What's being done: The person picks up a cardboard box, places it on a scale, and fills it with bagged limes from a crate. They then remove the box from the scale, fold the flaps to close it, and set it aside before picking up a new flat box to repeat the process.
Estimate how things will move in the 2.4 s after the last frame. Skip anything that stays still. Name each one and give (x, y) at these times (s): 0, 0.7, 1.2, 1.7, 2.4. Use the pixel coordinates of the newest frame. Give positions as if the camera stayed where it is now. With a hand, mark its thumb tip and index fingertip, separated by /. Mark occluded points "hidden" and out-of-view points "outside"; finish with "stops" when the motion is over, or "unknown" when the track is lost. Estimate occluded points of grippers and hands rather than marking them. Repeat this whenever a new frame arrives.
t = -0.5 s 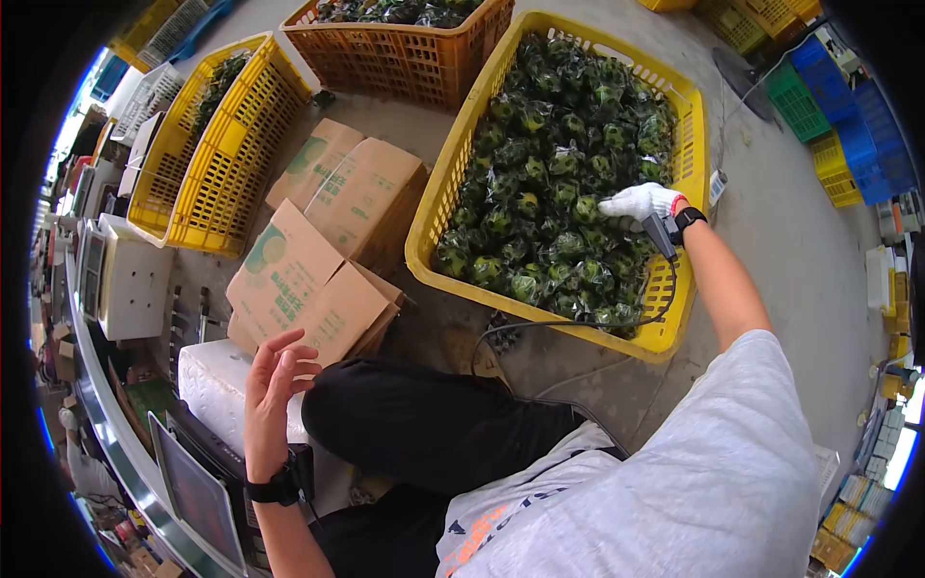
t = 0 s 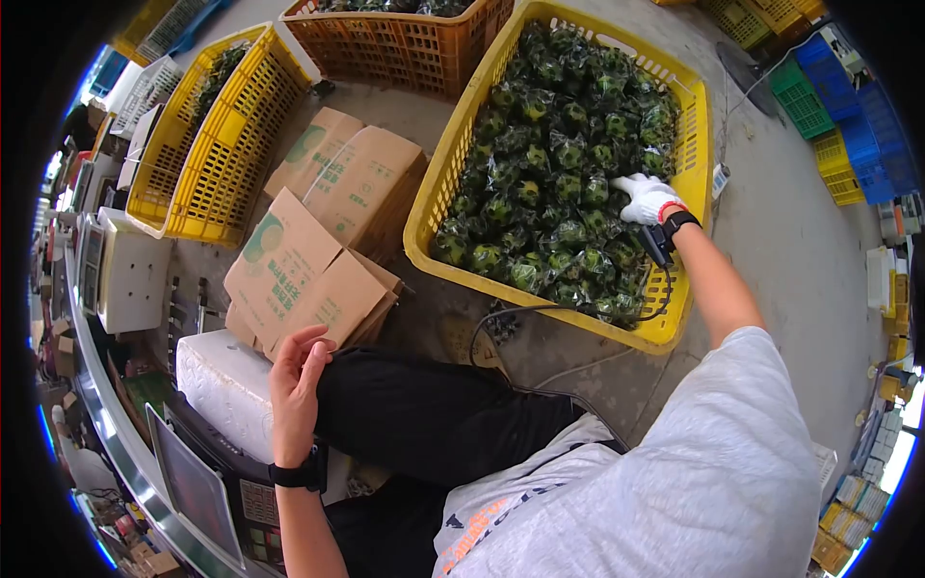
plastic-bagged limes: hidden (598, 216) outside hidden hidden
left hand: (319, 343)/(325, 330) (315, 351)/(317, 337) (312, 355)/(311, 341) (311, 309)/(281, 309) (306, 320)/(279, 314)
right hand: (631, 213)/(621, 182) (593, 177)/(561, 213) outside (345, 254)/(379, 224) (327, 306)/(346, 262)

